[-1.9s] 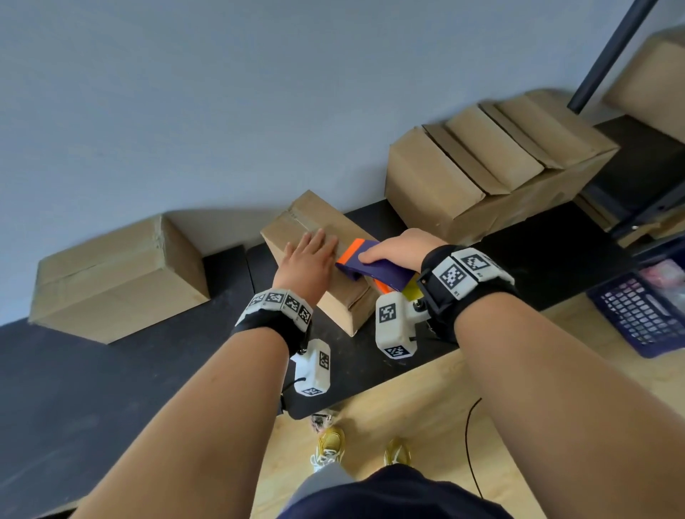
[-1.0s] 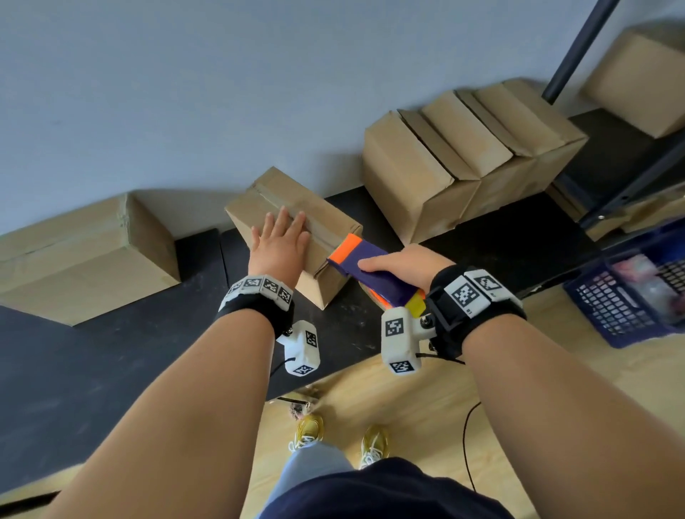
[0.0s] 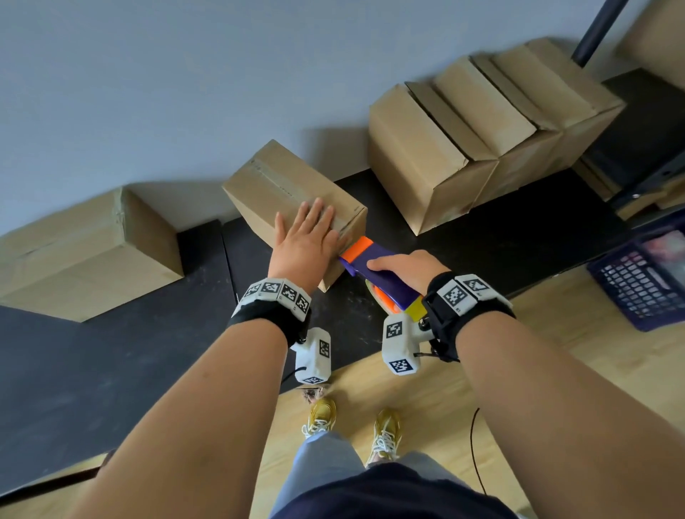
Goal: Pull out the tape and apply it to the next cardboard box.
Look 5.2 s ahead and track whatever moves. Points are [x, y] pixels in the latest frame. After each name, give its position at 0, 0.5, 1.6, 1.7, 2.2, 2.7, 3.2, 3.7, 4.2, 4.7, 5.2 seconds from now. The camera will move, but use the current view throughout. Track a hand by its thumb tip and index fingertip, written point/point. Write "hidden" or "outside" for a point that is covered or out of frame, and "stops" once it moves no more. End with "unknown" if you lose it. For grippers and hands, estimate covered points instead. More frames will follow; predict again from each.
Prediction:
taped cardboard box: [295, 205] [293, 202] [289, 209] [288, 212] [282, 225] [291, 242] [298, 245] stops
orange and purple tape dispenser: [379, 275] [371, 262] [403, 272] [399, 265] [392, 241] [403, 226] [398, 224] [394, 221] [397, 229] [400, 252] [396, 256]
left hand: [335, 230]/[329, 204] [335, 231]/[334, 202] [343, 227]/[324, 205] [329, 213]/[325, 199] [309, 250]/[317, 210] [332, 205]/[329, 216] [352, 182]/[357, 196] [347, 201]/[351, 205] [344, 162]/[339, 167] [325, 148]/[321, 156] [333, 169]/[324, 181]
right hand: [367, 263]/[391, 272] [359, 245]/[368, 259] [393, 259]/[417, 267] [387, 251]/[410, 259] [377, 220]/[402, 235] [389, 207]/[413, 228] [384, 206]/[409, 231] [382, 200]/[404, 230] [383, 208]/[408, 235] [389, 234]/[408, 254] [384, 236]/[409, 257]

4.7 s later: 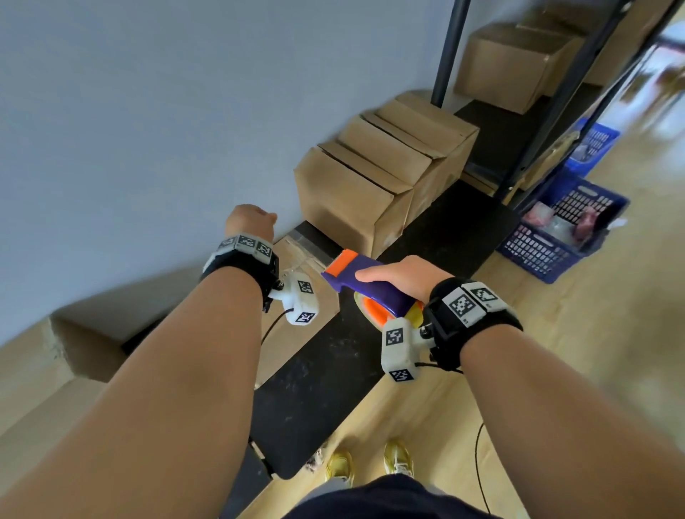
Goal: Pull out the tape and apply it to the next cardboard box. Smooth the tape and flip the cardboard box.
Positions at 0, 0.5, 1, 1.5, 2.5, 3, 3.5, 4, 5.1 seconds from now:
taped cardboard box: [293, 305] [293, 305] [293, 305] [253, 296] [259, 288] [265, 292] [261, 315] [258, 315] [267, 333]
orange and purple tape dispenser: [371, 286] [367, 290] [362, 288] [361, 290] [362, 295] [384, 296] [363, 293] [354, 301] [329, 300]
left hand: [270, 215]/[266, 223] [280, 231]/[276, 244] [275, 235]/[267, 233] [301, 249]/[282, 236] [307, 255]/[282, 235] [333, 267]/[283, 236] [322, 271]/[261, 252] [279, 270]/[261, 250] [241, 290]/[237, 280]
right hand: [359, 274]/[377, 285] [353, 277]/[376, 287] [348, 273]/[372, 284] [350, 279]/[371, 286] [348, 274]/[356, 288] [376, 280]/[385, 296] [362, 303]/[368, 300] [348, 322]/[355, 302] [301, 273]/[299, 261]

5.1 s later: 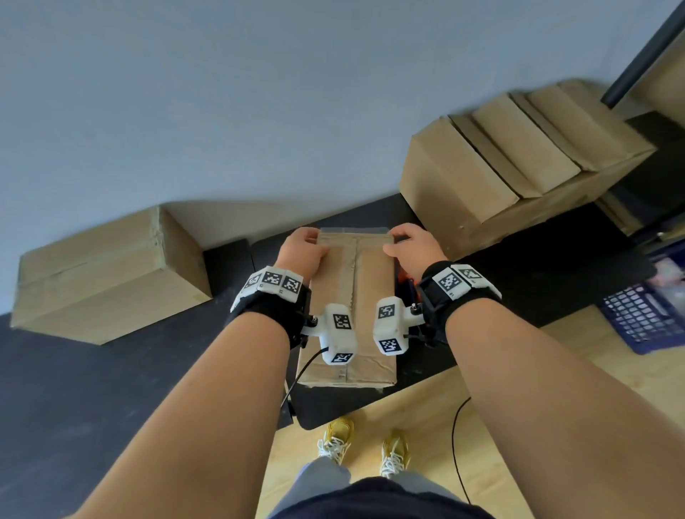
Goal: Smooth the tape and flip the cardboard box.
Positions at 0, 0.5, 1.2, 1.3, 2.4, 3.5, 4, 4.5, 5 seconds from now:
taped cardboard box: [351, 300] [354, 299] [355, 302] [356, 303] [319, 267] [322, 256] [324, 279] [358, 277] [358, 277]
left hand: [324, 243]/[322, 232] [323, 248]/[348, 233] [352, 240]/[352, 238] [352, 239]/[352, 238] [279, 259]/[268, 236] [364, 246]/[348, 221] [366, 252]/[345, 236] [403, 220]/[408, 244] [383, 216]/[385, 225]
right hand: [388, 247]/[388, 235] [392, 247]/[368, 233] [377, 239]/[374, 244] [377, 240]/[374, 244] [370, 255]/[374, 245] [420, 297]/[426, 300] [454, 239]/[448, 271] [465, 248]/[460, 274] [438, 241]/[442, 267]

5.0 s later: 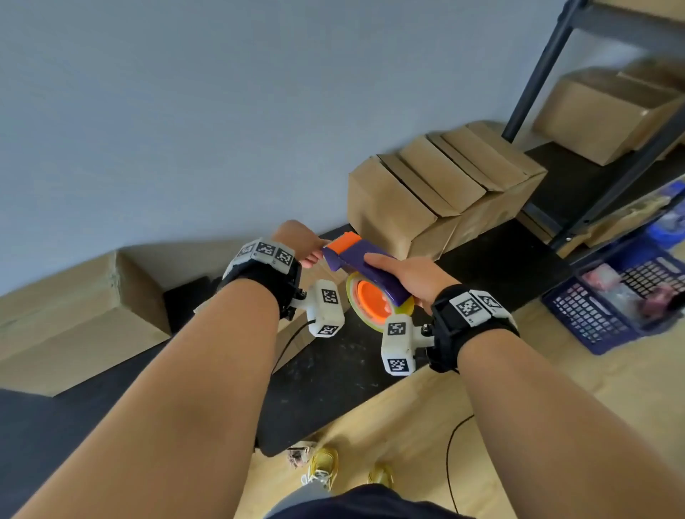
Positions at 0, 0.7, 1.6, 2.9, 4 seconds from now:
taped cardboard box: [302, 310] [302, 310] [302, 310] [271, 290] [269, 293]
left hand: [321, 241]/[322, 248] [293, 218]/[289, 230] [297, 236]/[298, 238] [337, 262]/[307, 239] [321, 257]/[306, 238]
right hand: [360, 255]/[376, 280] [360, 262]/[381, 284] [358, 260]/[381, 279] [372, 289]/[395, 303] [370, 317]/[378, 304]

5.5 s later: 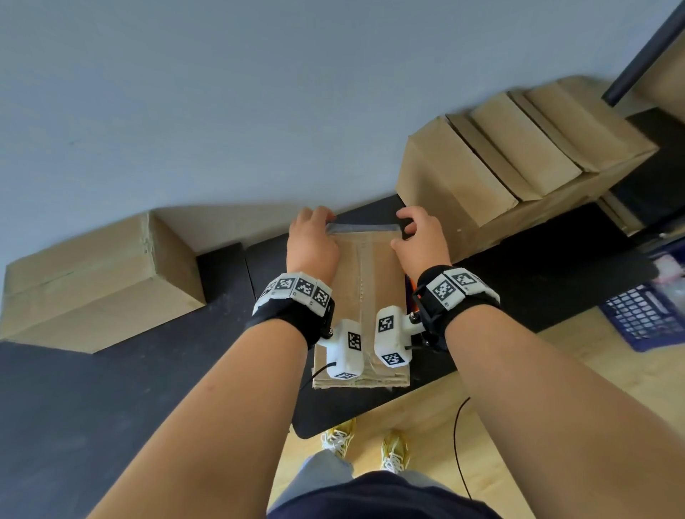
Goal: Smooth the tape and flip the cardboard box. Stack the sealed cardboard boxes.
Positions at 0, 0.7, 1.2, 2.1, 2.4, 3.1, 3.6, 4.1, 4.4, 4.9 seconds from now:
taped cardboard box: [362, 297] [362, 303] [362, 304] [334, 307] [310, 297] [155, 361] [133, 342] [114, 351] stops
left hand: [323, 235]/[330, 218] [335, 232]/[341, 234] [357, 237]/[339, 237] [276, 296]/[258, 307] [219, 306]/[229, 323] [29, 438]/[36, 421] [50, 381]/[51, 344] [270, 306]/[278, 279] [345, 303]/[347, 281] [349, 299]/[347, 282]
right hand: [401, 240]/[399, 214] [392, 231]/[382, 231] [389, 233]/[382, 235] [395, 258]/[390, 262] [373, 260]/[369, 267] [208, 353]/[216, 349] [198, 352]/[203, 352] [378, 320]/[383, 319] [406, 311]/[424, 305] [409, 320]/[421, 320]

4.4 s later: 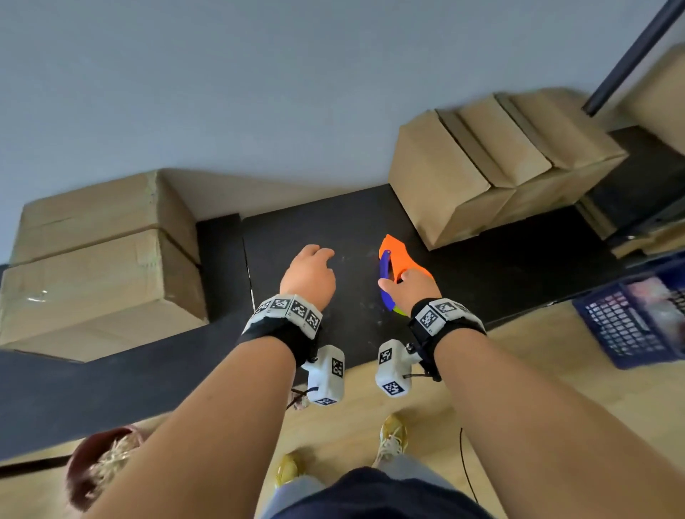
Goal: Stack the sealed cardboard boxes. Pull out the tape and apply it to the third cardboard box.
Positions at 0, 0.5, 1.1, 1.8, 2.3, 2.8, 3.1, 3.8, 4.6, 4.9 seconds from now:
orange and purple tape dispenser: [400, 270] [400, 272] [406, 209] [539, 165] [518, 166] [500, 194] [495, 198] [437, 183] [392, 156] [396, 171]
cardboard box with loose flaps: [445, 177] [445, 177] [445, 177] [440, 170] [429, 177] [432, 182] [427, 183] [369, 207] [369, 215] [371, 224]
left hand: [325, 265]/[329, 248] [330, 263]/[330, 250] [333, 203]/[337, 192] [486, 210]/[496, 157] [449, 213]/[468, 178] [433, 213]/[455, 191] [438, 197]/[434, 186] [370, 216]/[383, 212] [336, 148]/[334, 134] [339, 159]/[352, 149]
right hand: [381, 279]/[400, 278] [385, 293]/[397, 294] [419, 205]/[409, 209] [547, 150]/[545, 160] [528, 151]/[525, 162] [506, 174]/[505, 192] [500, 178]/[503, 193] [441, 178]/[455, 190] [388, 125]/[391, 156] [393, 143]/[396, 168]

